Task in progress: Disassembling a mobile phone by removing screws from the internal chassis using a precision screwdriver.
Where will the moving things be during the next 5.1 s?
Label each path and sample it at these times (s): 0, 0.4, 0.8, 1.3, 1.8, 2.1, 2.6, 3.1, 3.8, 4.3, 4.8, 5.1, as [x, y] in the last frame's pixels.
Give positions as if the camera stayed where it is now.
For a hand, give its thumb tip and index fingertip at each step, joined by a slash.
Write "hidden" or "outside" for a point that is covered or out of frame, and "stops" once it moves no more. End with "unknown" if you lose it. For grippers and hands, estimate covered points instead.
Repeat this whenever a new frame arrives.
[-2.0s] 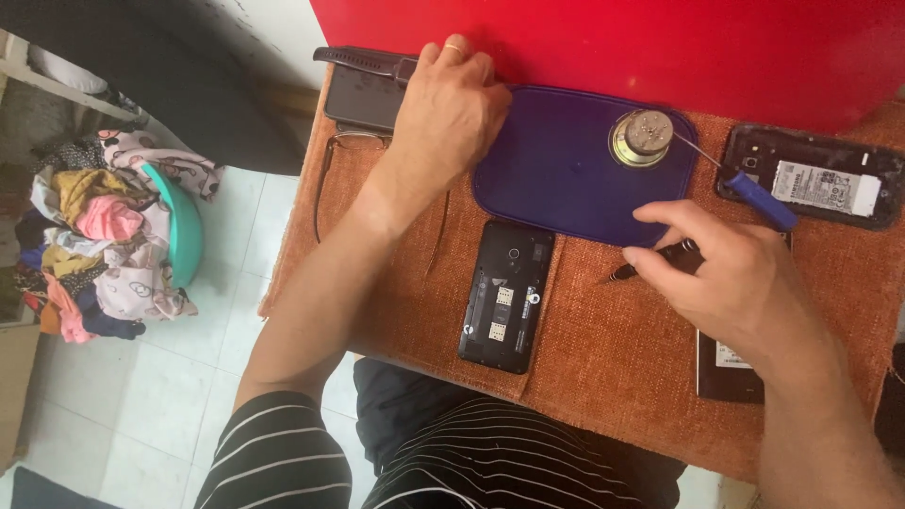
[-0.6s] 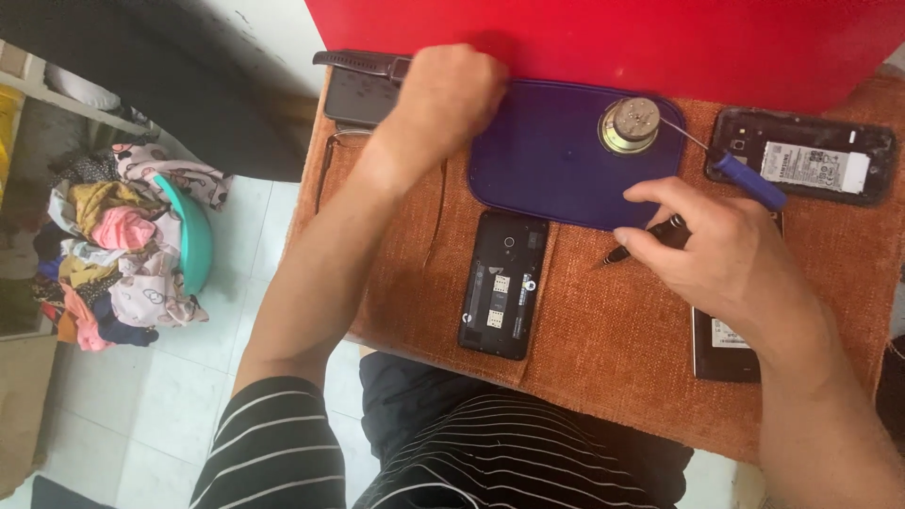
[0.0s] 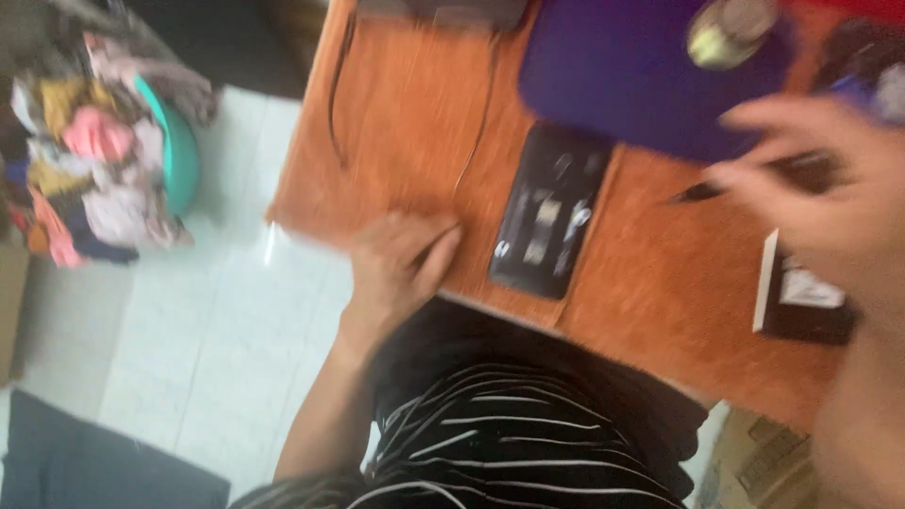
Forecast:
black precision screwdriver: [756, 177] [627, 268] [597, 282] [592, 304] [590, 301] [589, 300] [593, 299] [580, 305] [581, 306] [563, 320] [573, 325] [573, 334]
left hand: [455, 235]/[456, 226] [485, 304]/[469, 247] [483, 301]/[464, 250] [487, 297]/[468, 252] [568, 356]/[554, 360] [612, 329]/[603, 332] [599, 325]/[599, 324] [603, 343]/[606, 340] [671, 347]/[672, 341] [625, 385]/[646, 384] [495, 313]/[494, 291] [493, 314]/[494, 301]
right hand: [713, 169]/[731, 122] [590, 251]/[602, 205] [573, 266]/[571, 228] [558, 270]/[562, 265] [534, 293]/[516, 290] [568, 296]/[564, 268] [587, 296]/[564, 263] [570, 308]/[560, 283] [556, 311]/[536, 272] [545, 322]/[509, 276] [559, 330]/[522, 283] [554, 335]/[514, 291]

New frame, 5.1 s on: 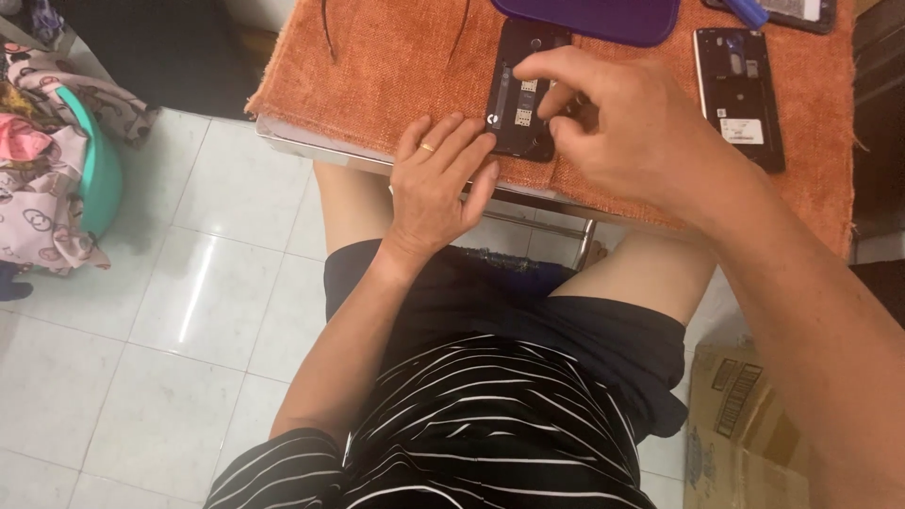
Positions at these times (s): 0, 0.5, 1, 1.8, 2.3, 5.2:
black precision screwdriver: [577, 107] [556, 106] [560, 99] [572, 88] [587, 76] [666, 134]
left hand: [492, 157]/[493, 140] [492, 158]/[492, 141] [490, 159]/[489, 142] [489, 158]/[489, 142] [518, 157]/[500, 127] unknown
right hand: [560, 116]/[521, 77] [549, 105]/[500, 82] [531, 104]/[522, 57] [553, 104]/[530, 46] [569, 89]/[549, 20] [691, 127]/[717, 91]

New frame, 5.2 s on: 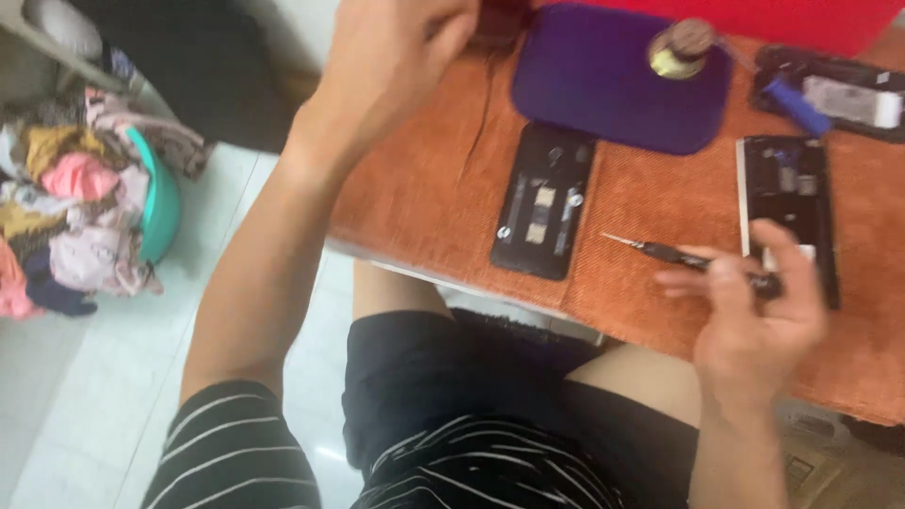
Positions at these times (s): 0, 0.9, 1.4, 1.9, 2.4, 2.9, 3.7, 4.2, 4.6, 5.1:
black precision screwdriver: [693, 262] [598, 256] [567, 255] [556, 240] [532, 239] [531, 243] [528, 245] [521, 248] [524, 245] [537, 238]
right hand: [722, 260]/[755, 225] [594, 222]/[596, 202] [553, 221]/[534, 220] [536, 223]/[514, 201] [519, 252]/[483, 206] [506, 243]/[485, 230] [511, 249]/[481, 218] [506, 251]/[477, 228] [512, 249]/[475, 212] [510, 241]/[498, 214]

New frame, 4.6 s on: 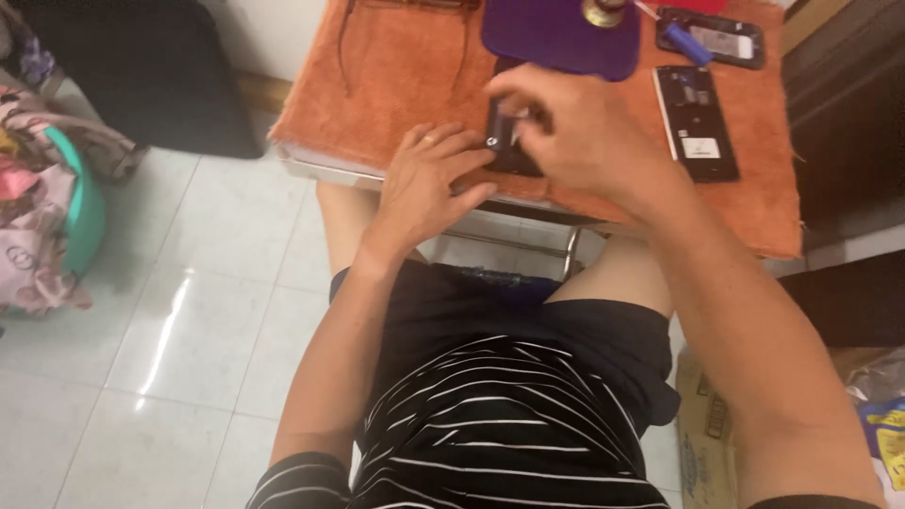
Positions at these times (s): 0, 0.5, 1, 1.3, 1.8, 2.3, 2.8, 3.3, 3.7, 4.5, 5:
black precision screwdriver: [539, 113] [547, 108] [543, 108] [545, 109] [542, 118] [528, 119] [516, 105] [527, 123] [533, 121] [538, 116] [551, 128]
right hand: [530, 118]/[495, 92] [526, 114]/[514, 94] [523, 113]/[510, 103] [527, 114]/[510, 101] [527, 116]/[506, 104] [529, 119]/[484, 95] [516, 106]/[496, 94] [531, 124]/[489, 98] [526, 119]/[499, 104] [527, 117]/[500, 101] [539, 125]/[506, 85]

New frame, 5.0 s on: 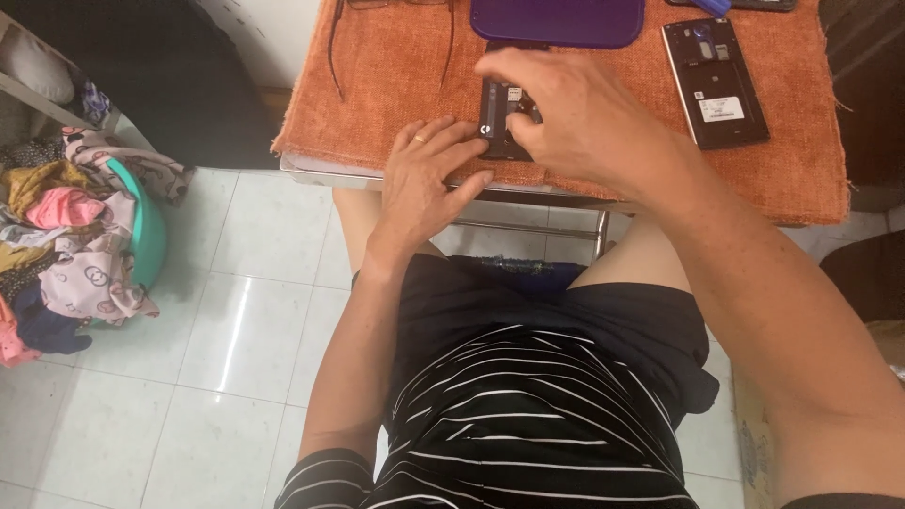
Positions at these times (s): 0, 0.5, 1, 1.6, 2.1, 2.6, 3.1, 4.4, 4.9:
black precision screwdriver: [532, 115] [522, 113] [521, 112] [526, 105] [534, 102] [537, 108] [540, 108] [574, 118] [579, 130]
right hand: [518, 113]/[481, 77] [516, 114]/[477, 74] [510, 116]/[480, 80] [520, 106]/[483, 76] [513, 107]/[497, 79] [520, 117]/[493, 91] [515, 120]/[506, 98] [560, 122]/[560, 115] [553, 130]/[548, 139]

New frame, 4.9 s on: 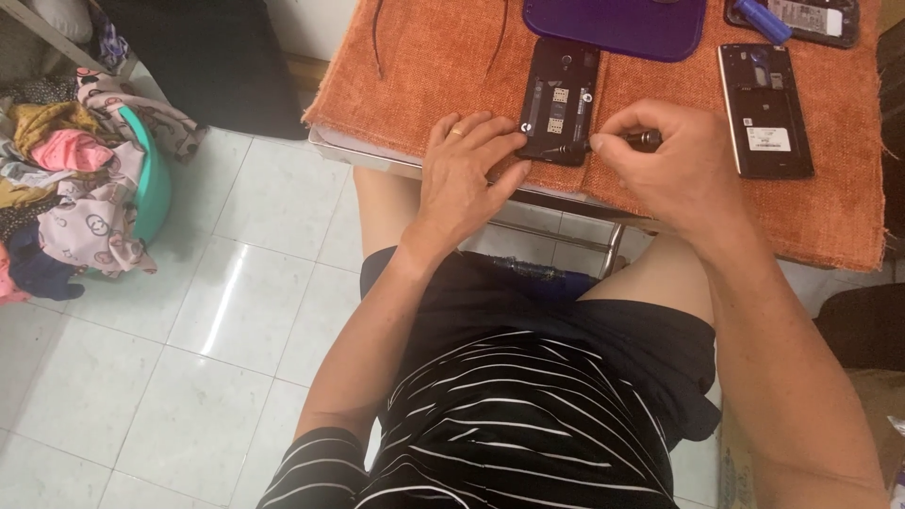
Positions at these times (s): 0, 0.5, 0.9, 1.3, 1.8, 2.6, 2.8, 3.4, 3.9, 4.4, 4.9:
black precision screwdriver: [626, 141] [618, 135] [572, 103] [576, 101] [566, 110] [582, 106] [584, 104] [581, 107] [582, 105] [585, 101] [590, 98]
right hand: [599, 138]/[591, 146] [591, 136]/[585, 144] [553, 105]/[548, 86] [549, 107]/[536, 66] [558, 120]/[519, 74] [559, 107]/[542, 80] [558, 109]/[544, 81] [557, 111]/[540, 87] [562, 106]/[543, 83] [561, 101]/[546, 75] [561, 102]/[548, 75]

